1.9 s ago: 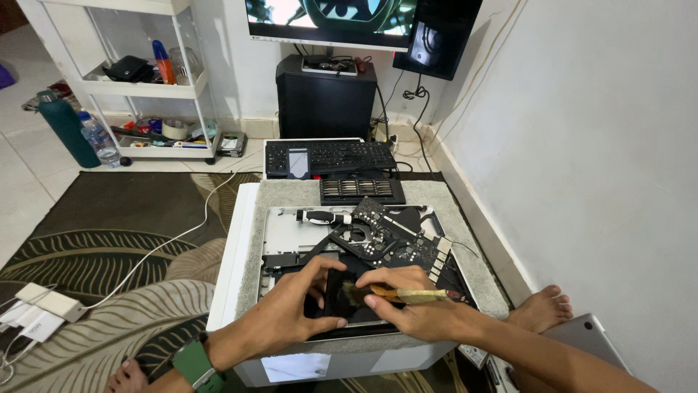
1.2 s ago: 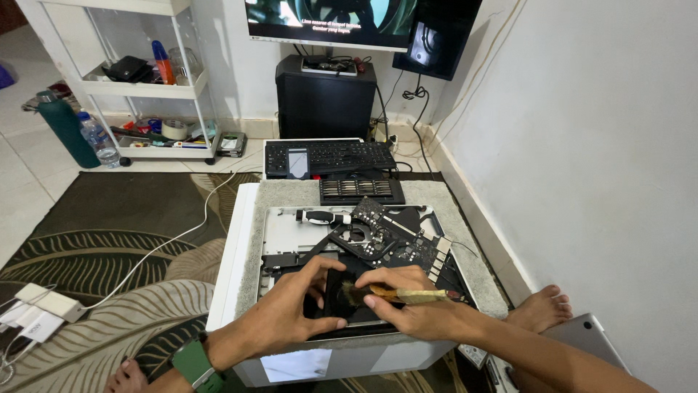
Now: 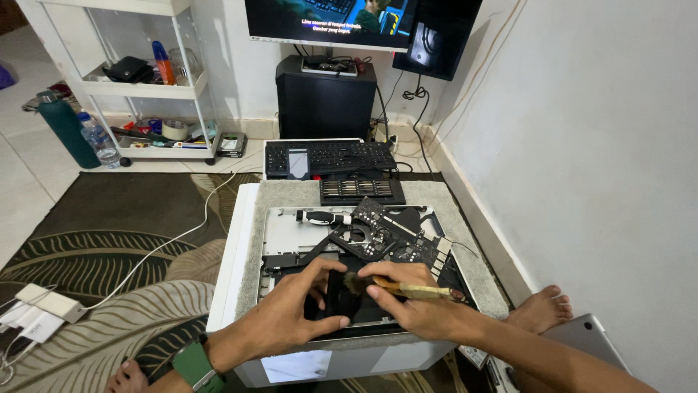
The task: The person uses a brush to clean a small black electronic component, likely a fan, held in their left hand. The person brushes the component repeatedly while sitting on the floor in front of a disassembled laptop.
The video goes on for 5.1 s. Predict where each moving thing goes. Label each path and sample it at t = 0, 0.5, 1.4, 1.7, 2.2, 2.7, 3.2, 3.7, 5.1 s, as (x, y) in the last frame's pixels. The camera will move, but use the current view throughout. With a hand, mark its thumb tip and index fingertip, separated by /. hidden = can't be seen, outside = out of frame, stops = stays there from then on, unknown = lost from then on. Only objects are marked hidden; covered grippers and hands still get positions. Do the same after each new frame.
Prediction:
wooden-handled paintbrush: (401, 289) (402, 290) (402, 292) (402, 292) (401, 292) (404, 289) (402, 293) (403, 293) (417, 297)
left hand: (347, 323)/(346, 273) (345, 322)/(345, 273) (345, 322)/(345, 273) (346, 322)/(346, 274) (345, 322)/(345, 274) (344, 320)/(346, 273) (345, 321)/(346, 274) (344, 321)/(346, 274) (339, 300)/(343, 270)
right hand: (370, 287)/(359, 274) (370, 288)/(359, 275) (368, 290)/(358, 278) (369, 290)/(359, 278) (368, 291)/(359, 279) (371, 283)/(362, 270) (369, 288)/(359, 276) (368, 289)/(359, 276) (384, 287)/(374, 269)

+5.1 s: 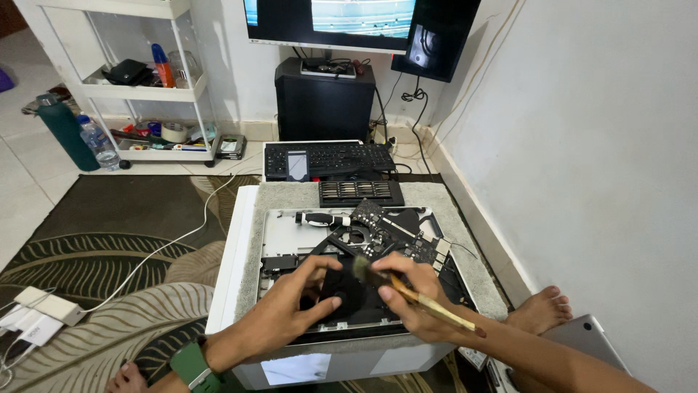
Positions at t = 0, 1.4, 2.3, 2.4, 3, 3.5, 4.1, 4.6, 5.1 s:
small black laptop fan: (340, 291) (326, 291) (330, 293) (333, 291) (332, 293) (329, 293) (334, 289) stops
wooden-handled paintbrush: (416, 298) (423, 293) (419, 294) (419, 294) (424, 298) (415, 308) (404, 301) (401, 305) (407, 299)
left hand: (339, 302)/(342, 271) (338, 307)/(343, 280) (339, 305)/(336, 278) (339, 304)/(338, 289) (341, 297)/(342, 293) (343, 300)/(336, 293) (344, 311)/(336, 294) (339, 297)/(337, 289) (337, 298)/(330, 290)
right hand: (383, 288)/(373, 270) (392, 281)/(381, 265) (385, 285)/(373, 269) (385, 285)/(373, 270) (395, 288)/(384, 267) (381, 303)/(370, 280) (368, 295)/(357, 279) (364, 306)/(353, 293) (372, 294)/(361, 278)

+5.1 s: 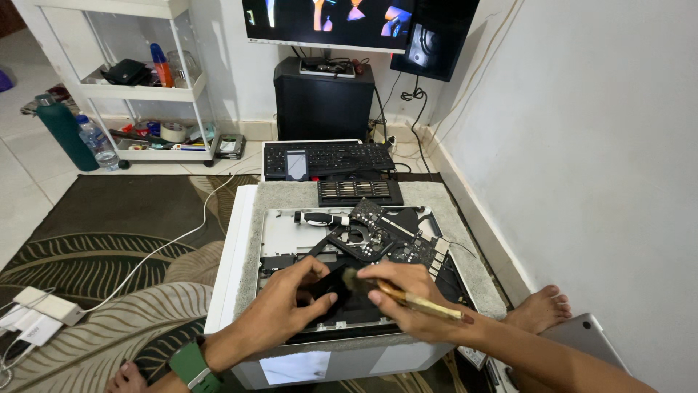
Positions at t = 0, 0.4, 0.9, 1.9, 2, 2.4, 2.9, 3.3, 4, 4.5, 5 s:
left hand: (337, 298)/(329, 289) (337, 300)/(326, 286) (338, 300)/(320, 292) (335, 293)/(335, 282) (336, 291)/(339, 277) (328, 283)/(331, 271) (337, 300)/(325, 284) (336, 293)/(336, 282) (329, 281)/(321, 292) (336, 290)/(329, 288) (334, 285)/(326, 291)

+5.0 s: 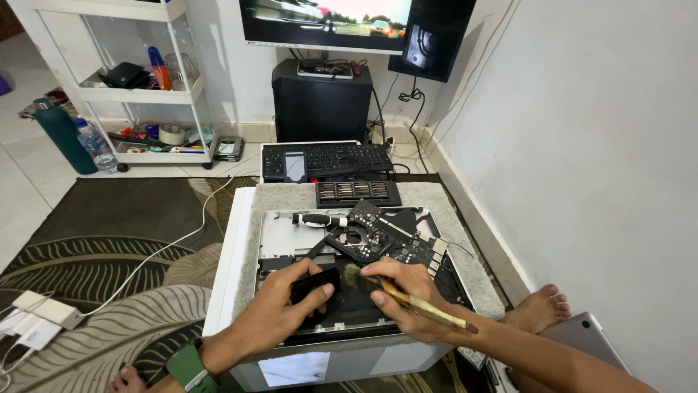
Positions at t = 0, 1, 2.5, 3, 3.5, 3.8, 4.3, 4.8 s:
wooden-handled paintbrush: (407, 300) (396, 302) stops
left hand: (332, 286)/(324, 292) (334, 295)/(333, 280) (334, 297)/(317, 301) (334, 297)/(323, 290) (336, 298)/(316, 291) (335, 294)/(328, 287) (332, 285)/(331, 291) (327, 297)/(329, 294)
right hand: (376, 292)/(362, 272) (362, 296)/(351, 279) (357, 304)/(345, 285) (365, 297)/(353, 277) stops

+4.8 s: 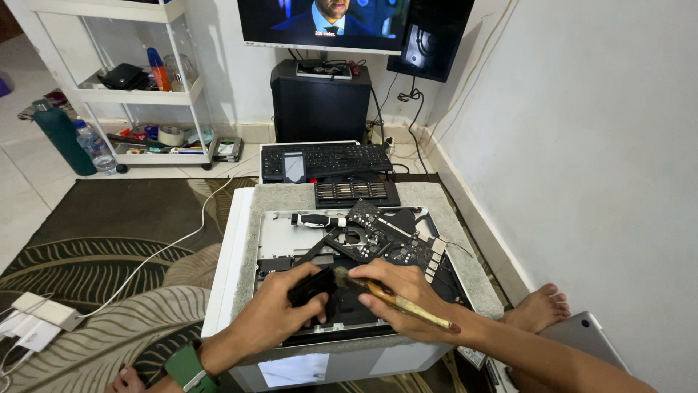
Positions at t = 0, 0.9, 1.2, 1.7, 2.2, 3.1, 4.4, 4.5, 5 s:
left hand: (326, 297)/(328, 294) (307, 290)/(333, 292) (322, 286)/(334, 289) (330, 296)/(330, 296) (311, 293)/(333, 292) (323, 287)/(335, 286) (320, 290)/(327, 300) stops

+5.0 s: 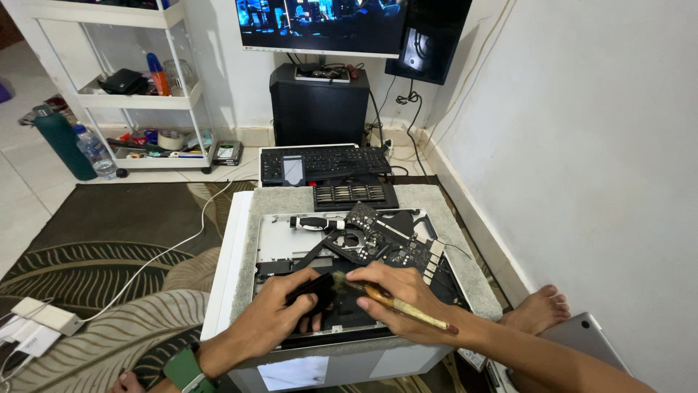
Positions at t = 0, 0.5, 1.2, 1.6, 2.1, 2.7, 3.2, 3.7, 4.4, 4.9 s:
left hand: (314, 294)/(329, 301) (314, 296)/(329, 301) (314, 296)/(328, 302) (318, 291)/(326, 303) (319, 281)/(328, 304) (321, 282)/(324, 305) (321, 283)/(325, 305) (321, 284)/(326, 303) (322, 288)/(329, 299) (323, 292)/(325, 301)

